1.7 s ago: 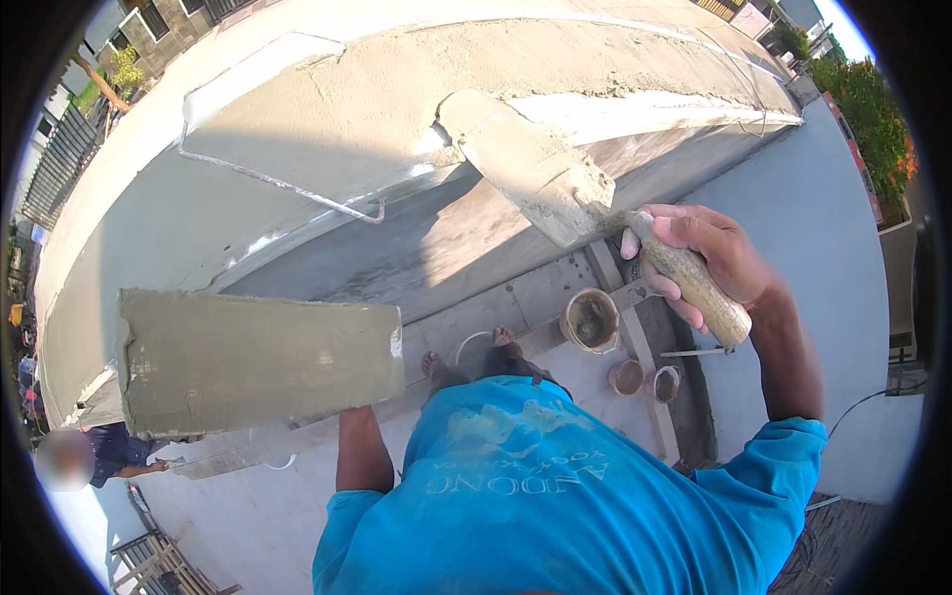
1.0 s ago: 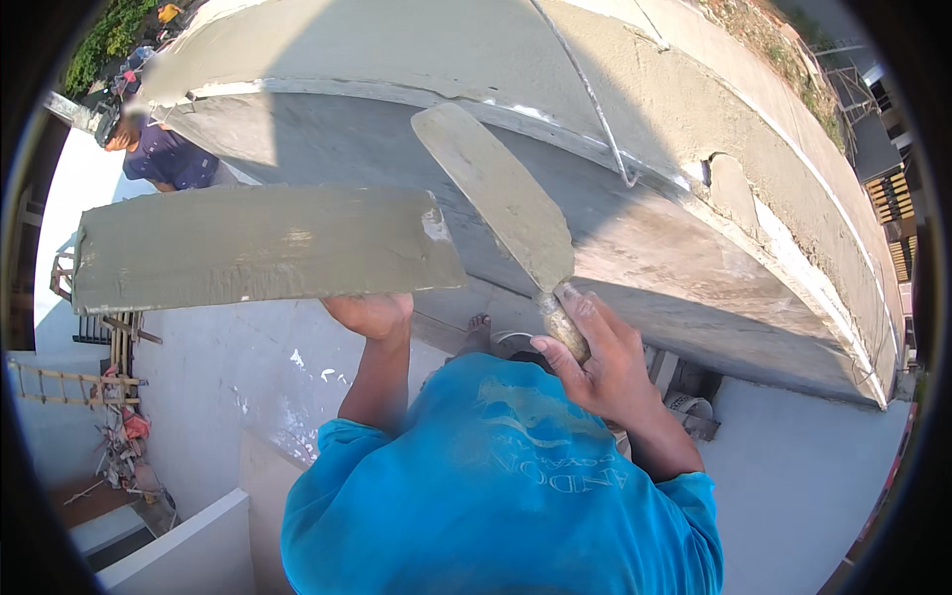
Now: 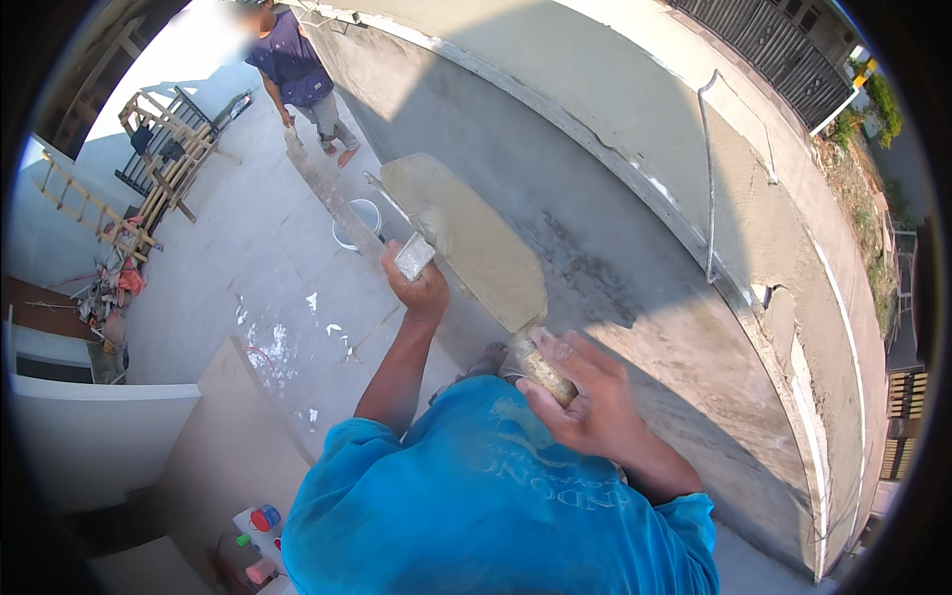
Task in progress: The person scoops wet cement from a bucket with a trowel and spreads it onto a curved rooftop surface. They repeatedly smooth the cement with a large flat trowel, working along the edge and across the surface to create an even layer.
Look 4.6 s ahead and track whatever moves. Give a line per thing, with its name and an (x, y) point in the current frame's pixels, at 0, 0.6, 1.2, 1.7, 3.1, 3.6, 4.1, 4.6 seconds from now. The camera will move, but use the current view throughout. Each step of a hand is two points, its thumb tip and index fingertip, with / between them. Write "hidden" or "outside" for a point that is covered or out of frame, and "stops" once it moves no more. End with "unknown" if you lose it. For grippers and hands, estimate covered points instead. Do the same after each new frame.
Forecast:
cement trowel with wooden handle: (491, 283) (511, 240) (496, 326) (474, 167) (476, 283) (565, 297) (556, 292) (552, 247)
large flat rectangular plastering float: (405, 226) (353, 250) (315, 234) (305, 293) (327, 234) (307, 174) (346, 147) (476, 203)
left hand: (427, 251)/(403, 237) (400, 266)/(393, 223) (353, 237)/(364, 203) (363, 282)/(362, 233) (388, 228)/(374, 201) (277, 198)/(299, 148) (326, 179)/(365, 133) (484, 260)/(490, 216)
right hand: (527, 387)/(530, 329) (592, 296)/(536, 301) (586, 357)/(538, 370) (487, 267)/(501, 219) (510, 345)/(513, 319) (605, 340)/(608, 320) (604, 327)/(600, 310) (574, 307)/(586, 283)

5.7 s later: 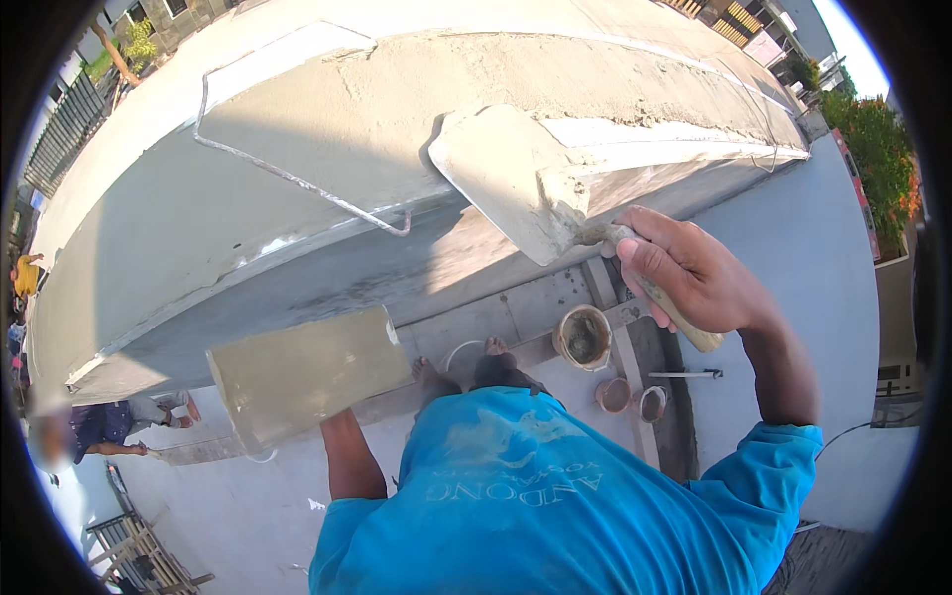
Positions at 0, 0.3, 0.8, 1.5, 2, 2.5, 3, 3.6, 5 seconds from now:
cement trowel with wooden handle: (547, 216) (610, 179) (587, 158) (725, 300) (694, 335) (600, 373) (596, 323) (581, 343) (578, 377)
large flat rectangular plastering float: (312, 376) (303, 367) (342, 359) (543, 312) (571, 294) (538, 297) (558, 289) (560, 288) (577, 314)
left hand: (322, 349)/(303, 322) (323, 345)/(308, 320) (360, 350)/(354, 326) (510, 349)/(501, 328) (557, 321)/(552, 314) (540, 328)/(539, 326) (562, 318)/(557, 316) (567, 313)/(563, 305) (574, 332)/(581, 325)
right hand: (632, 244)/(621, 261) (683, 258)/(671, 253) (635, 195)/(645, 189) (749, 355)/(735, 342) (678, 361)/(680, 359) (597, 385)/(598, 389) (607, 326)/(610, 326) (582, 362)/(582, 360) (578, 378)/(579, 382)

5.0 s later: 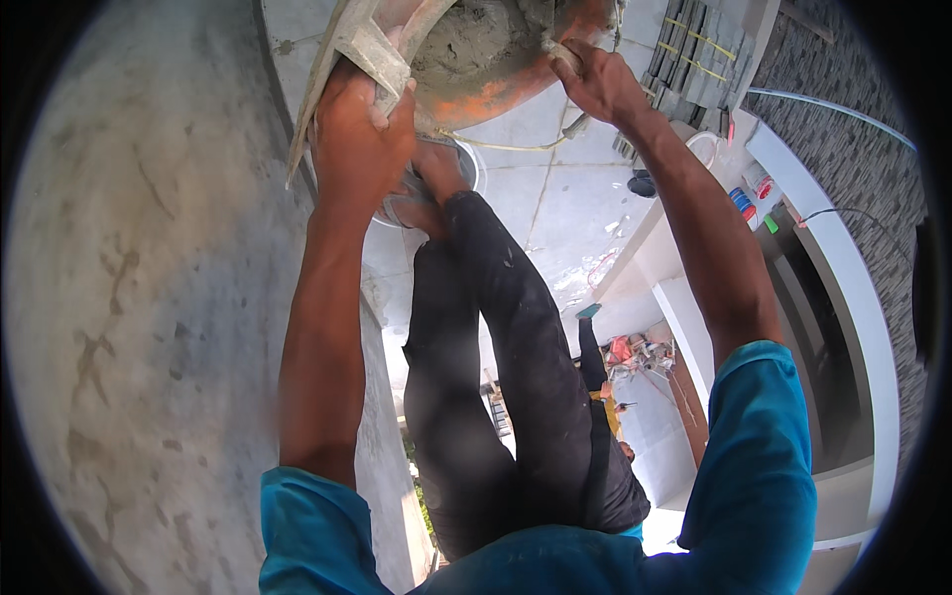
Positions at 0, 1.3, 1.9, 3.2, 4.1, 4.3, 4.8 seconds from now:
cement trowel with wooden handle: (550, 48) (510, 24) (494, 50) (468, 58) (517, 4) (562, 42) (628, 142)
large flat rectangular plastering float: (339, 59) (265, 58) (273, 57) (299, 44) (252, 61) (290, 98) (283, 203)
left hand: (403, 86)/(387, 40) (352, 60)/(327, 55) (358, 49)/(326, 52) (383, 85)/(348, 39) (335, 72)/(312, 62) (364, 87)/(342, 81) (349, 243)/(336, 225)
right hand: (554, 60)/(563, 45) (518, 45)/(505, 16) (544, 80)/(518, 50) (488, 59)/(492, 65) (568, 72)/(552, 82) (616, 120)/(601, 131) (693, 271)/(678, 264)

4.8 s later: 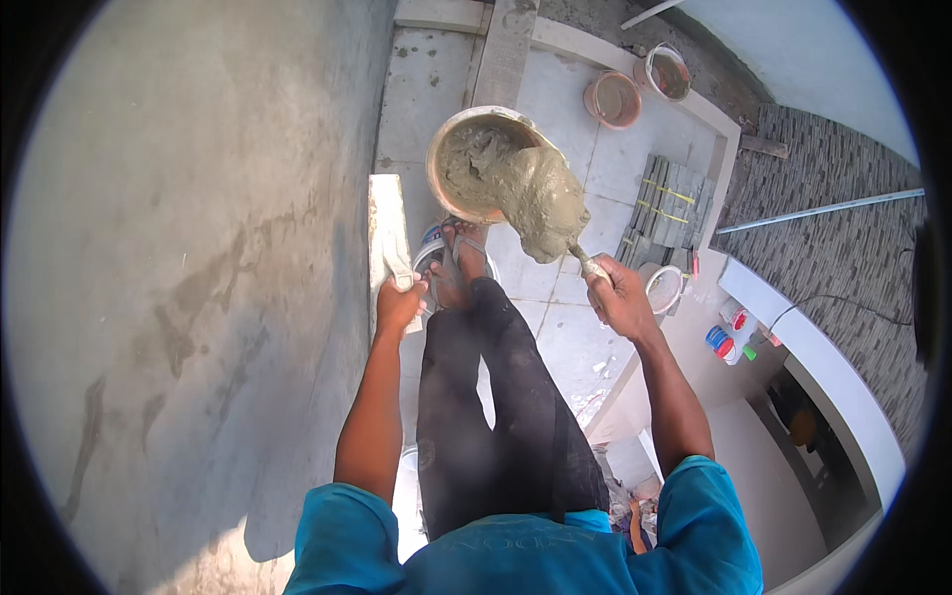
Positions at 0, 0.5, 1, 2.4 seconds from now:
cement trowel with wooden handle: (558, 226) outside hidden hidden
large flat rectangular plastering float: (391, 250) (370, 339) (350, 421) hidden
left hand: (422, 284)/(415, 275) (382, 371)/(374, 349) (391, 457)/(356, 415) unknown
right hand: (591, 277)/(588, 282) outside/(760, 576) unknown

